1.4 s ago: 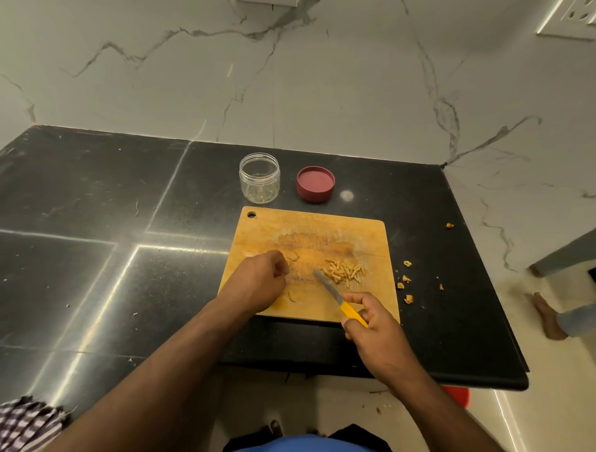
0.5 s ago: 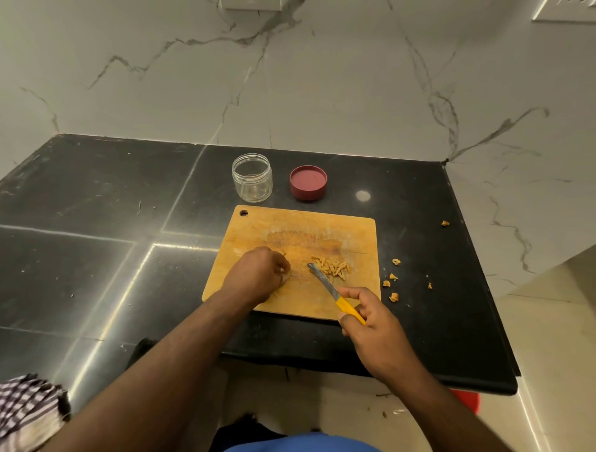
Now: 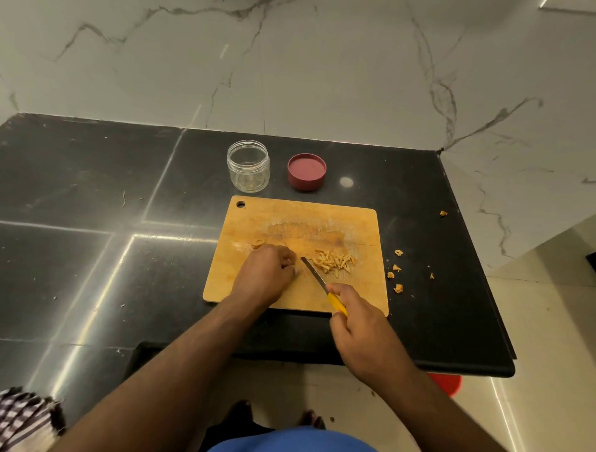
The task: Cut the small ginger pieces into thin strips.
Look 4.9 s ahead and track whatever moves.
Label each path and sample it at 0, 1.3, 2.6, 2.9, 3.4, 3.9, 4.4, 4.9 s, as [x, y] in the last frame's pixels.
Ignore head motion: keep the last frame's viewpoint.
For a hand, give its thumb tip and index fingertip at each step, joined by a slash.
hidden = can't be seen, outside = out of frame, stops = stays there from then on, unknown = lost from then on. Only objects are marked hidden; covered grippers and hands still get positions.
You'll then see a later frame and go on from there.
yellow-handled knife: [326, 288] [315, 294] [334, 293] [327, 296] [337, 298] [324, 292] stops
thin ginger slices: hidden hidden [278, 251] [278, 251] [278, 251] [278, 251] [278, 247] [285, 242]
left hand: [294, 264]/[294, 252] [292, 258]/[302, 259] [274, 276]/[278, 270] [277, 286]/[282, 281] [299, 261]/[300, 256] [259, 252]/[261, 247] [279, 245]/[276, 233] [286, 239]/[291, 228]
right hand: [335, 307]/[324, 280] [325, 325]/[319, 292] [340, 315]/[336, 287] [333, 318]/[326, 289] [343, 318]/[338, 289] [331, 314]/[326, 286] stops

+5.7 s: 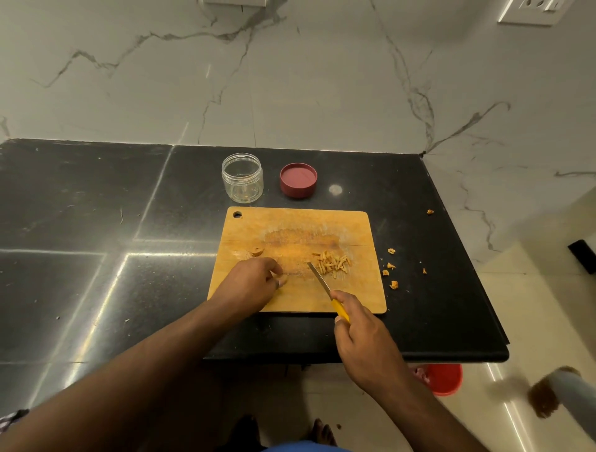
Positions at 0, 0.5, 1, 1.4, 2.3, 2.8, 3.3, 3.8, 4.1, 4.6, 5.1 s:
yellow-handled knife: [330, 293] [328, 293] [316, 292] [310, 293] [312, 293] [304, 289] [319, 289] [318, 282] [315, 296] [311, 292] [305, 293]
right hand: [336, 315]/[329, 286] [334, 315]/[327, 287] [325, 312]/[318, 284] [318, 310]/[311, 281] [319, 315]/[314, 283] [315, 317]/[304, 284] [327, 316]/[321, 283] [332, 306]/[321, 279] [326, 314]/[320, 284] [319, 311]/[312, 281] [316, 317]/[307, 287]

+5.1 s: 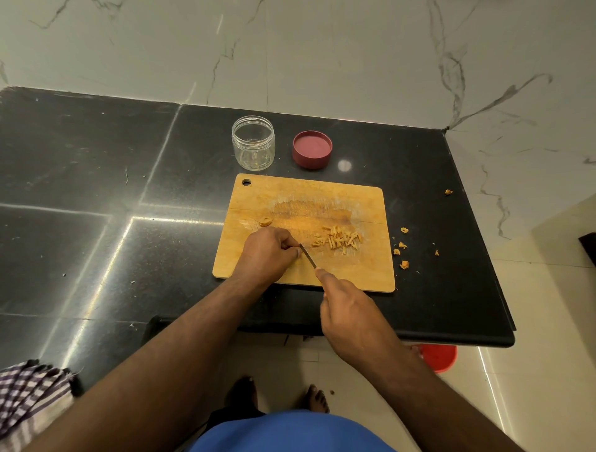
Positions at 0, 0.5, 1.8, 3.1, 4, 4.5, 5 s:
yellow-handled knife: [315, 267] [324, 267] [316, 268] [313, 266] [314, 267] [327, 271] [310, 265]

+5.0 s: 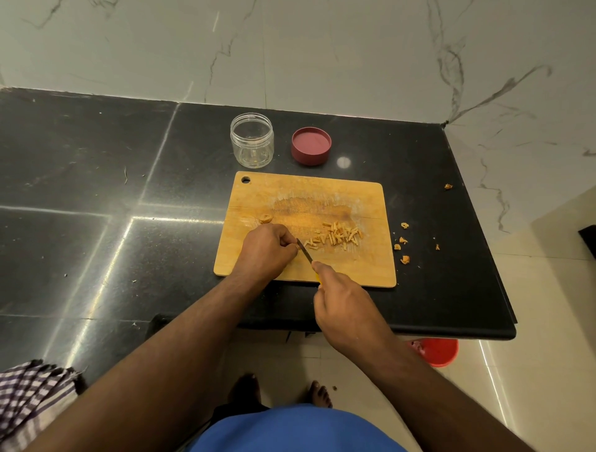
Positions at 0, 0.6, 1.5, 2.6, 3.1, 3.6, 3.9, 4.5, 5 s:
yellow-handled knife: [311, 261] [335, 267] [343, 261] [342, 274] [342, 273] [336, 272] [337, 269] [334, 264] [320, 262]
small ginger slice: hidden hidden [281, 232] [294, 237] [291, 249] [294, 243] [293, 241] [297, 247] [297, 245]
left hand: [293, 243]/[295, 245] [289, 243]/[293, 240] [266, 226]/[268, 219] [295, 231]/[297, 225] [289, 246]/[294, 234] [294, 236]/[293, 224] [287, 241]/[291, 228] [297, 241]/[293, 239] [295, 240]/[294, 239]
right hand: [317, 284]/[311, 254] [341, 291]/[336, 259] [351, 283]/[345, 255] [352, 293]/[343, 266] [350, 290]/[342, 263] [346, 291]/[337, 263] [348, 288]/[337, 261] [346, 282]/[335, 254] [327, 283]/[322, 251]

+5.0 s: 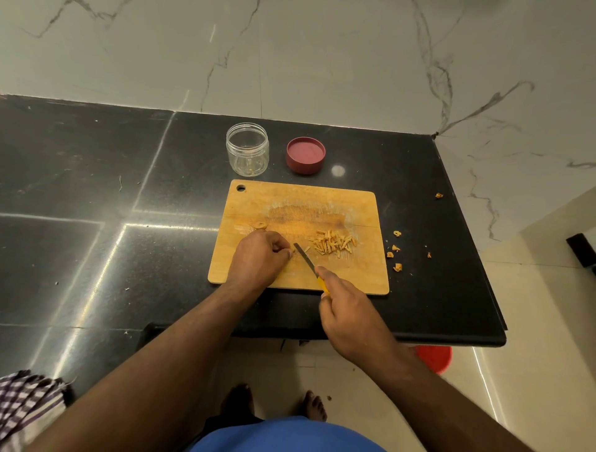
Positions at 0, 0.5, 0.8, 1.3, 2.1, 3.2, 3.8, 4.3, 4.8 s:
right hand: [321, 290]/[316, 259] [312, 293]/[307, 259] [328, 303]/[322, 268] [313, 291]/[308, 259] [320, 295]/[316, 261] [312, 296]/[307, 262] [321, 304]/[317, 269] [310, 303]/[304, 268] [310, 296]/[305, 263]

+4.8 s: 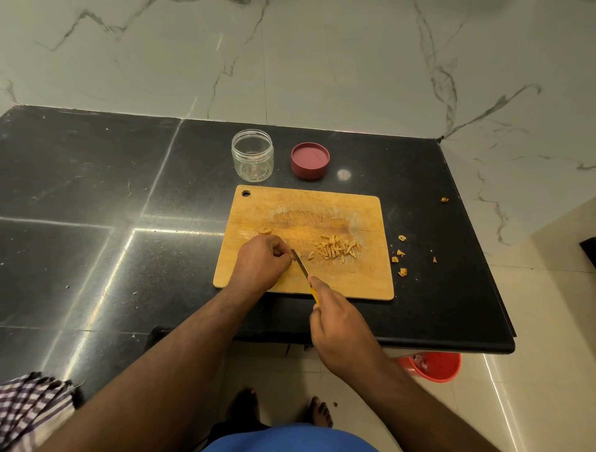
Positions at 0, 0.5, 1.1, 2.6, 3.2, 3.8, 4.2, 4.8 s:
yellow-handled knife: [307, 275] [309, 286] [308, 282] [337, 281] [342, 281] [342, 285] [342, 285] [340, 279]
round ginger piece: [264, 231] [264, 231] [265, 233] [268, 231] [288, 248] [291, 257] stops
left hand: [287, 254]/[289, 254] [288, 253]/[288, 253] [259, 235]/[263, 230] [270, 233]/[271, 226] [291, 250]/[291, 241] [288, 253]/[293, 245] [295, 253]/[294, 242] [295, 253]/[291, 242]
right hand: [313, 301]/[309, 267] [321, 321]/[314, 285] [318, 311]/[311, 278] [345, 304]/[339, 272] [350, 303]/[343, 272] [348, 307]/[340, 275] [348, 306]/[341, 275] [345, 299]/[340, 270]

